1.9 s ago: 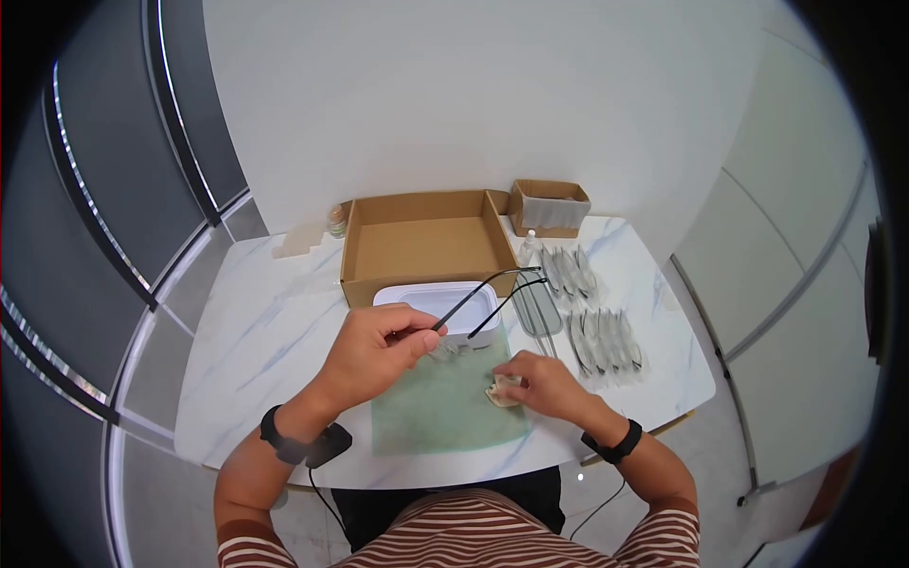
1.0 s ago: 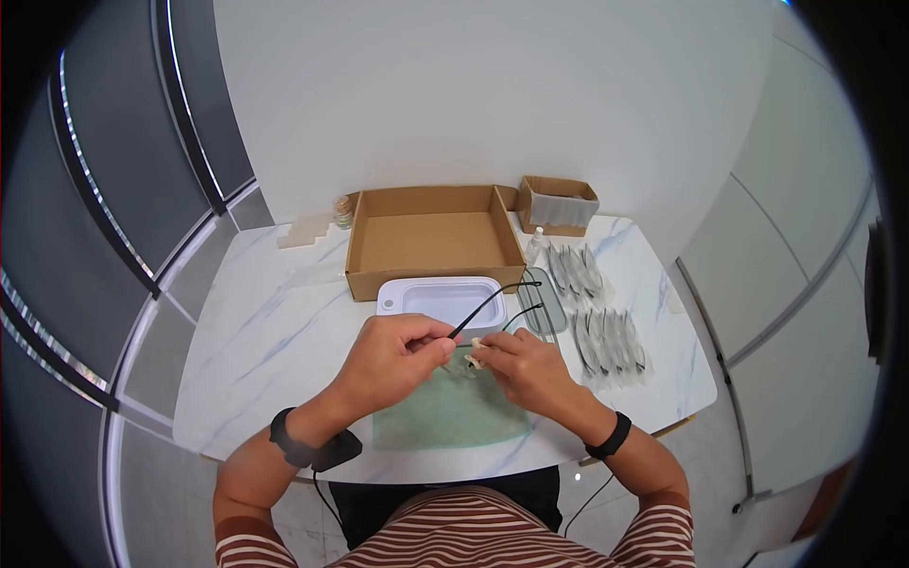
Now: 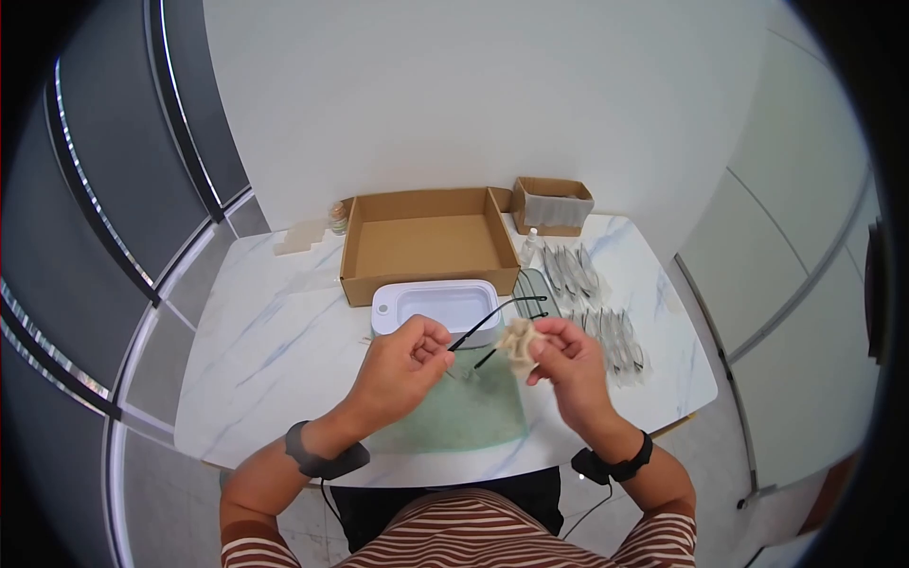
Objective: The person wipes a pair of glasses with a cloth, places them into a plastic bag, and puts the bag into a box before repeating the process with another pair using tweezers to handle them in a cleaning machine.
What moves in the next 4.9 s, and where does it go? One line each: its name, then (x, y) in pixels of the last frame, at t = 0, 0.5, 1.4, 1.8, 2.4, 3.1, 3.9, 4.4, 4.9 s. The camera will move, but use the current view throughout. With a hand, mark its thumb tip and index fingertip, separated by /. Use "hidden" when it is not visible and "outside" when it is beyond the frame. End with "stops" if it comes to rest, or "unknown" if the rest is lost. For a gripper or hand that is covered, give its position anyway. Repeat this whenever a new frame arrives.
black-armed glasses: (476, 351) (490, 355) (485, 368) (467, 380) (447, 386) (440, 385) (442, 379) (441, 375) (428, 383)
small beige cloth: (520, 345) (484, 356) (491, 344) (573, 302) (466, 373) (444, 374) (434, 394) (502, 392) (493, 375)
left hand: (449, 357)/(446, 342) (467, 371)/(459, 368) (467, 376)/(458, 364) (429, 377)/(435, 365) (416, 411)/(417, 405) (416, 417)/(417, 409) (419, 419)/(415, 411) (410, 403)/(421, 390) (403, 393)/(411, 388)
right hand: (534, 340)/(532, 327) (498, 353)/(486, 337) (505, 364)/(498, 347) (579, 315)/(581, 303) (491, 396)/(473, 389) (475, 403)/(454, 387) (470, 424)/(450, 407) (506, 397)/(501, 377) (480, 404)/(457, 365)

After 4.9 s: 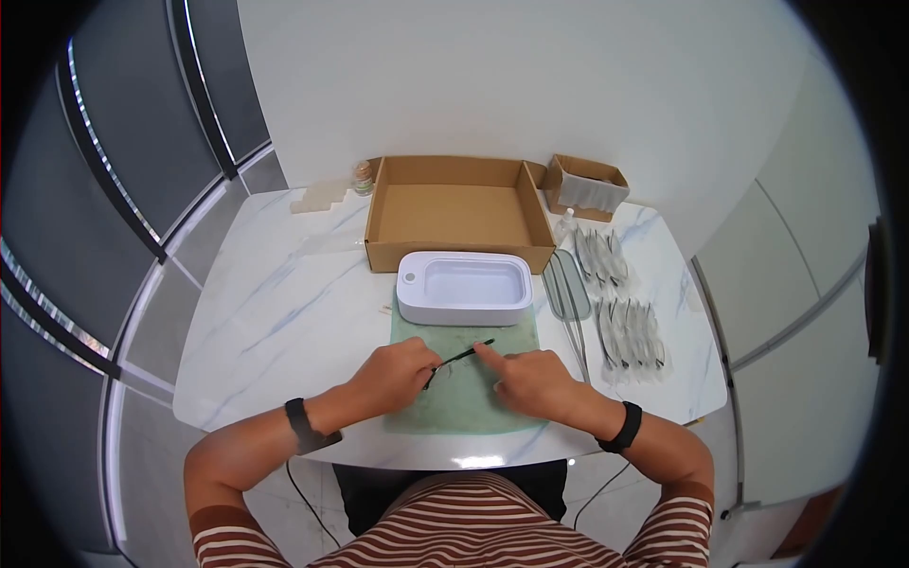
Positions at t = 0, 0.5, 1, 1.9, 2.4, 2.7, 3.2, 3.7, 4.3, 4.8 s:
black-armed glasses: (452, 361) (467, 353) (497, 370) (477, 315) (480, 351) (454, 298) (491, 270) (504, 239) (498, 152) (525, 175)
small beige cloth: (523, 359) (515, 337) (507, 313) (450, 371) (495, 287) (474, 351) (488, 388) stops
left hand: (425, 370)/(434, 365) (453, 366)/(451, 358) (482, 359)/(484, 365) (469, 323)/(472, 332) (475, 341)/(481, 349) (447, 301)/(452, 309) (475, 271)/(474, 279) (496, 262)/(500, 261) (478, 192)/(479, 204) (506, 205)/(506, 214)
right hand: (505, 387)/(484, 344) (508, 384)/(490, 346) (530, 326)/(527, 305) (483, 398)/(457, 385) (516, 304)/(506, 286) (500, 364)/(486, 352) (483, 354)/(485, 327) (500, 305)/(500, 297) (504, 250)/(504, 244) (520, 245)/(528, 248)

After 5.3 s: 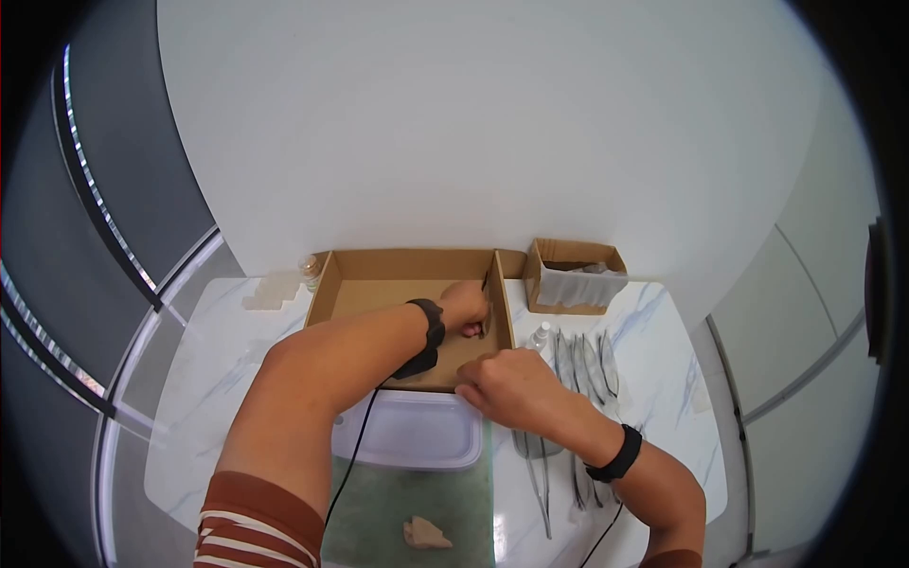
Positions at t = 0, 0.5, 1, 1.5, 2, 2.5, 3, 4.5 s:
black-armed glasses: (486, 304) (482, 312) (465, 349) (482, 317) stops
left hand: (481, 310)/(481, 322) (482, 315)/(479, 325) (447, 284)/(448, 286) (477, 333)/(474, 331) (476, 331)/(468, 332) (485, 333)/(479, 337) (517, 283)/(502, 285) (624, 405)/(648, 325)
right hand: (464, 389)/(474, 386) (467, 382)/(474, 377) (523, 383)/(518, 370) (528, 406)/(528, 397) (521, 397)/(521, 388) (531, 402)/(531, 391) (641, 365)/(636, 362) (690, 361)/(682, 367)

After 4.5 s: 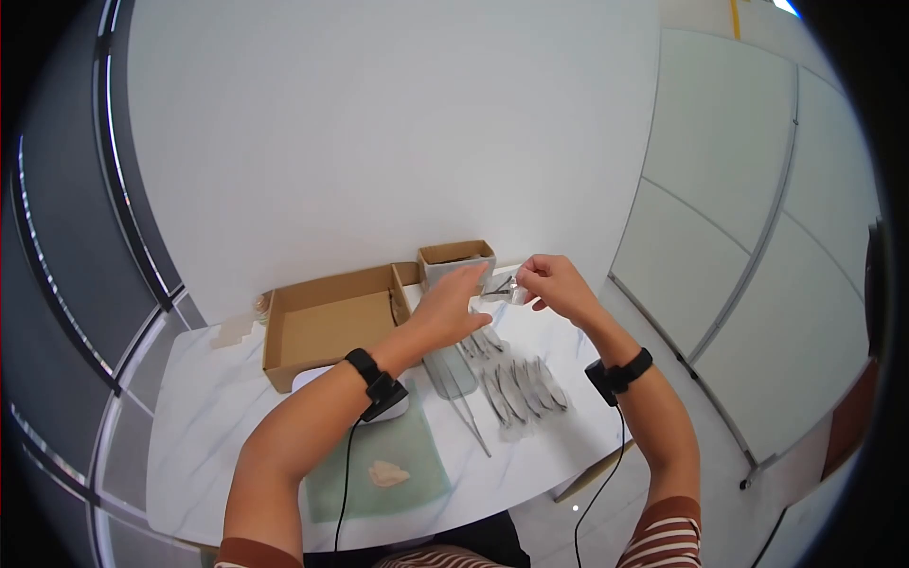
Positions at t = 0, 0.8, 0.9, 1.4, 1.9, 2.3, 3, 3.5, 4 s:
black-armed glasses: (498, 290) (360, 431) (362, 435) (369, 439) (376, 445) (375, 445) (374, 446) (370, 449) (377, 428)
clear plastic bag: (501, 291) (338, 431) (343, 431) (353, 436) (348, 442) (349, 440) (345, 444) (336, 448) (334, 433)
left hand: (487, 319)/(483, 265) (333, 441)/(328, 432) (339, 445)/(335, 434) (349, 435)/(339, 423) (340, 441)/(339, 430) (345, 439)/(344, 427) (336, 468)/(334, 440) (321, 469)/(324, 445) (303, 444)/(312, 442)
right hand: (518, 275)/(519, 284) (353, 430)/(355, 432) (357, 436)/(359, 438) (356, 439)/(366, 443) (356, 439)/(360, 442) (360, 446)/(356, 443) (376, 440)/(364, 429) (380, 442)/(376, 435) (384, 424)/(382, 417)

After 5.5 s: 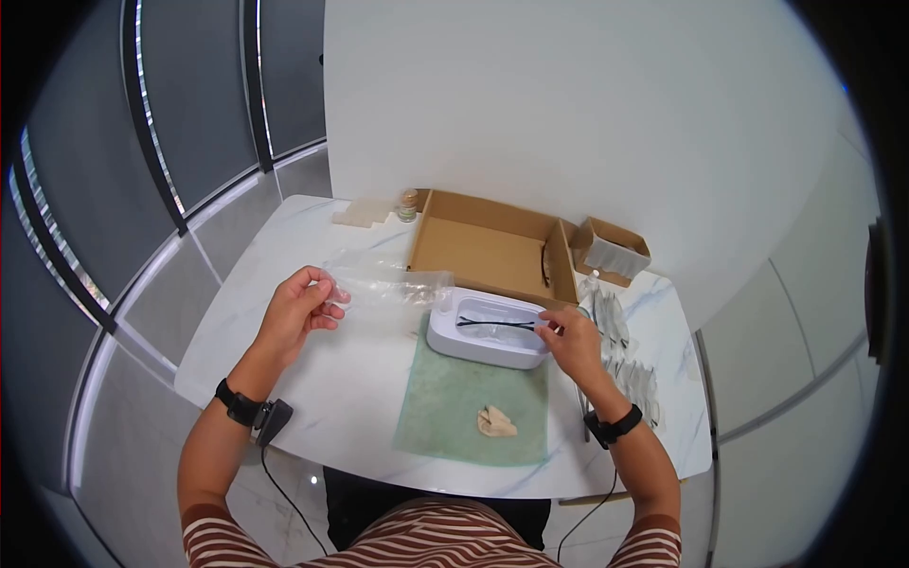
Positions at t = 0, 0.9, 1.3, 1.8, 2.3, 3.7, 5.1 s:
clear plastic bag: (391, 291) (363, 269) stops
long metal tweezers: (584, 405) (584, 405) (584, 405) hidden hidden (587, 373) (588, 318)
left hand: (326, 279)/(331, 285) (330, 262)/(330, 268) (329, 267)/(322, 279) (396, 304)/(412, 269) (432, 346)/(448, 307) (430, 233)/(403, 269) (464, 341)/(463, 294)
right hand: (539, 329)/(542, 320) (428, 296)/(424, 287) (465, 308)/(463, 296) (532, 320)/(519, 292) (552, 351)/(550, 311) (581, 385)/(597, 357) (583, 334)/(581, 314)

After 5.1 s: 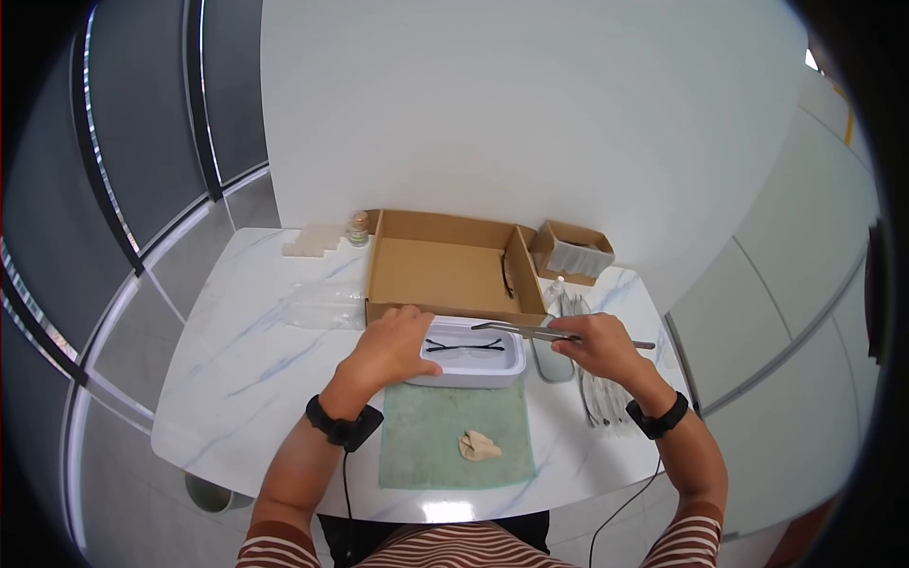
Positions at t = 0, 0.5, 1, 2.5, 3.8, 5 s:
long metal tweezers: (561, 335) (560, 349) (547, 354) (551, 347) (549, 345) (556, 343)
right hand: (556, 348)/(553, 328) (551, 364)/(542, 347) (535, 367)/(528, 348) (545, 365)/(538, 343) (543, 359)/(534, 336) (552, 360)/(543, 340)

